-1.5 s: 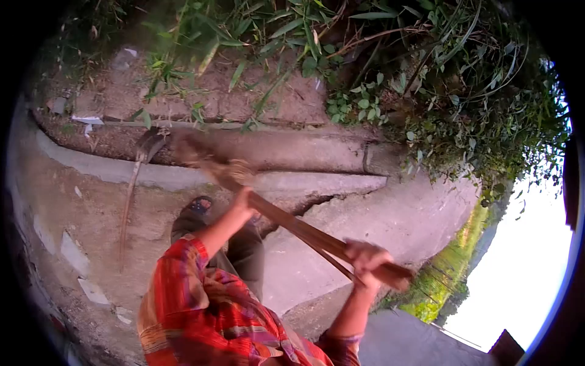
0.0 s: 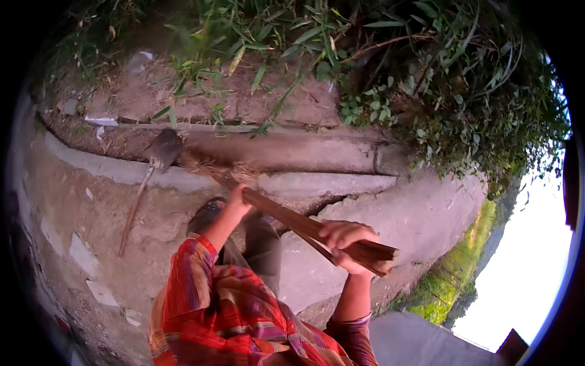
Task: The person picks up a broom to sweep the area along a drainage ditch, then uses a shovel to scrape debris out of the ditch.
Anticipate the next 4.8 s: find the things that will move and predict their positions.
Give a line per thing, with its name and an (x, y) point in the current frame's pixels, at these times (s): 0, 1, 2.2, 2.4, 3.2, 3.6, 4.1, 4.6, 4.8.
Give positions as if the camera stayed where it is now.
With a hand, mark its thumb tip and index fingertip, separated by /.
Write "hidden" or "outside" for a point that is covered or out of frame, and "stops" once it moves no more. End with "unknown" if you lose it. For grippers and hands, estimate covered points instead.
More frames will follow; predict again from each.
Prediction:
straw broom with bamboo handle: (261, 202) (312, 207) (366, 170) (383, 130) (337, 189) (343, 206) (272, 218) (321, 225) (295, 232)
left hand: (248, 185)/(248, 188) (299, 187)/(298, 190) (340, 163)/(338, 167) (286, 150)/(286, 153) (334, 175)/(335, 180) (328, 185)/(326, 187) (260, 203)/(262, 207) (321, 229)/(321, 230) (292, 237)/(292, 240)
right hand: (336, 262)/(343, 253) (374, 258)/(386, 253) (390, 181)/(398, 169) (358, 146)/(362, 116) (479, 314)/(493, 282) (373, 258)/(389, 254) (350, 322)/(363, 315) (301, 329)/(305, 322) (281, 339)/(282, 342)

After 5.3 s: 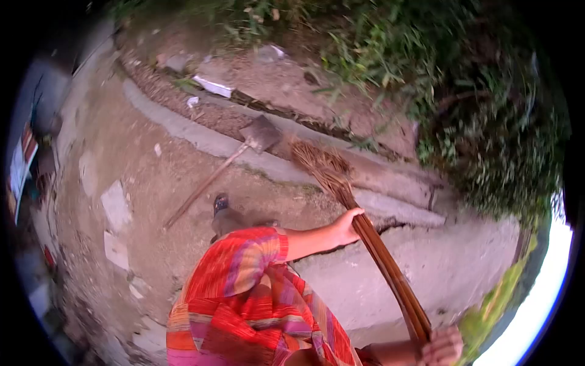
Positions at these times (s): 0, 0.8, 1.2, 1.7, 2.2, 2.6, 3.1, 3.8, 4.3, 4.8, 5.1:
straw broom with bamboo handle: (364, 227) (161, 155) (164, 184) (155, 204) (125, 224) (130, 226) stops
wooden-handled shovel: (222, 168) (222, 168) (222, 168) (222, 168) (222, 168) (222, 168) (221, 181) (231, 174) (192, 170) (269, 81) (329, 142)
left hand: (365, 212)/(366, 217) (120, 150)/(125, 149) (129, 179)/(135, 179) (114, 208)/(119, 209) (113, 248)/(110, 248) (138, 245)/(135, 244) (195, 187)/(193, 184) (204, 189)/(203, 183) (176, 169)/(177, 163) (252, 111)/(254, 109) (319, 142)/(320, 135)
right hand: (422, 364)/(429, 361) (115, 184)/(115, 160) (117, 200)/(116, 180) (125, 218)/(116, 204) (206, 207)/(203, 200) (200, 196)/(199, 193) (247, 201)/(249, 202) (242, 207)/(243, 207) (233, 172)/(232, 169) (276, 127)/(311, 94) (358, 149)/(369, 139)

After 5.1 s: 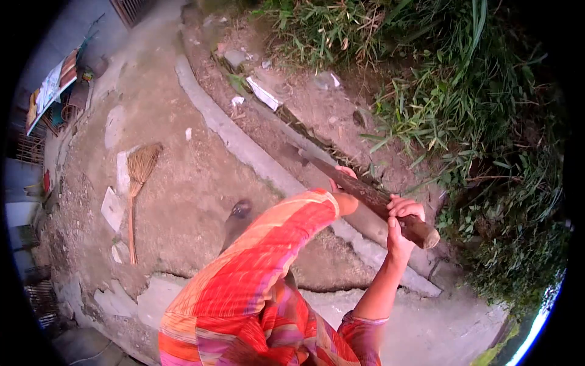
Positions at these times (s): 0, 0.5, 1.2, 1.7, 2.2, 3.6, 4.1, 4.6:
wooden-handled shovel: (356, 189) (361, 169) (408, 270) (442, 304) (447, 289) (453, 270) (439, 266) (443, 275)
left hand: (348, 188)/(351, 181) (319, 174)/(326, 184) (400, 263)/(397, 268) (440, 292)/(436, 296) (451, 281)/(447, 282) (451, 261)/(450, 264) (442, 258)/(437, 261) (445, 265)/(442, 267)
right hand: (388, 217)/(402, 210) (432, 220)/(434, 225) (496, 354)/(492, 350) outside/(486, 364) (499, 335)/(501, 333) (514, 292)/(514, 291) (503, 296)/(503, 293) (500, 309)/(499, 307)

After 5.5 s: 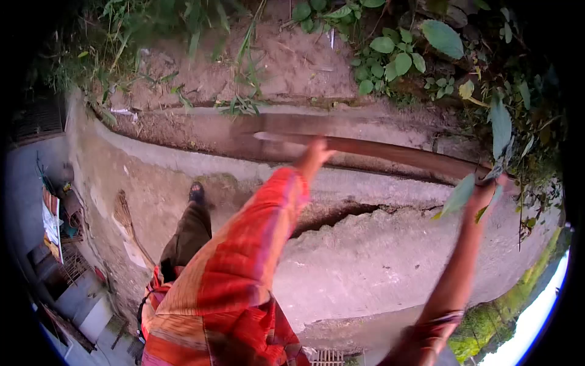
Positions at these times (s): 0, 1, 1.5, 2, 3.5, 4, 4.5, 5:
wooden-handled shovel: (352, 146) (215, 148) (153, 154) (170, 146) (225, 132) (183, 140) (175, 144) (166, 147)
left hand: (338, 133)/(346, 137) (217, 136)/(217, 133) (181, 139)/(186, 139) (197, 135)/(203, 138) (233, 123)/(236, 126) (192, 132)/(197, 133) (180, 139)/(183, 140) (167, 141)/(167, 142)
right hand: (505, 179)/(509, 173) (263, 161)/(263, 159) (100, 205)/(113, 195) (72, 181)/(71, 161) (311, 138)/(303, 97) (217, 167)/(216, 147) (208, 177)/(208, 162) (205, 178)/(205, 166)

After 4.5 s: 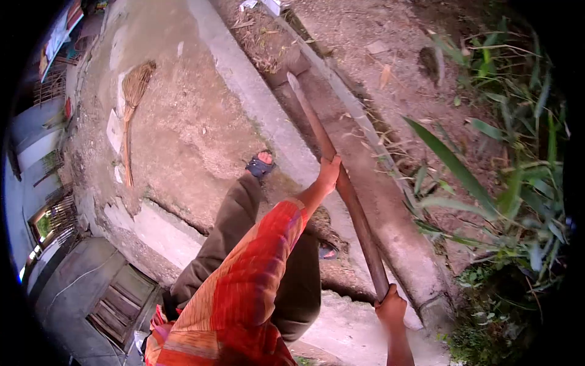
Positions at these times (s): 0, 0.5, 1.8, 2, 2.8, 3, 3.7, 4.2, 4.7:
wooden-handled shovel: (336, 169) (301, 131) (180, 211) (173, 232) (183, 334) (190, 327) (175, 310) (155, 319) (146, 315)
left hand: (337, 154)/(336, 156) (305, 117)/(304, 118) (205, 224)/(204, 226) (191, 251)/(191, 253) (196, 314)/(194, 314) (206, 318)/(203, 315) (195, 304)/(191, 302) (177, 303)/(175, 300) (171, 306)/(174, 304)
right hand: (378, 302)/(390, 291) (337, 245)/(347, 235) (260, 361)/(271, 356) (257, 353)/(265, 352) outside outside (146, 344)/(150, 346) (129, 327)/(131, 328) (106, 309)/(108, 310)

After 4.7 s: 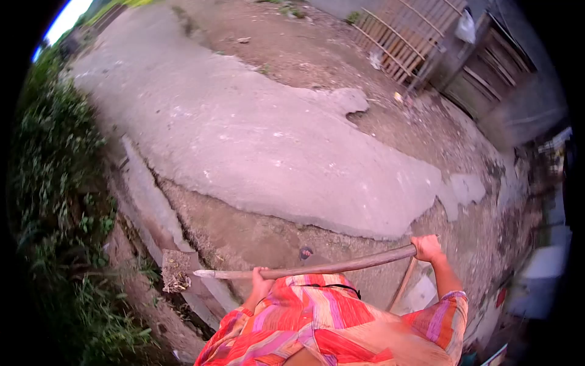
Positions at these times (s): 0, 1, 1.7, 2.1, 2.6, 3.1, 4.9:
wooden-handled shovel: (297, 272) (274, 337) hidden hidden hidden (324, 125) outside
left hand: (265, 270)/(263, 269) (253, 291)/(253, 292) unknown
right hand: (419, 250)/(418, 247) outside unknown

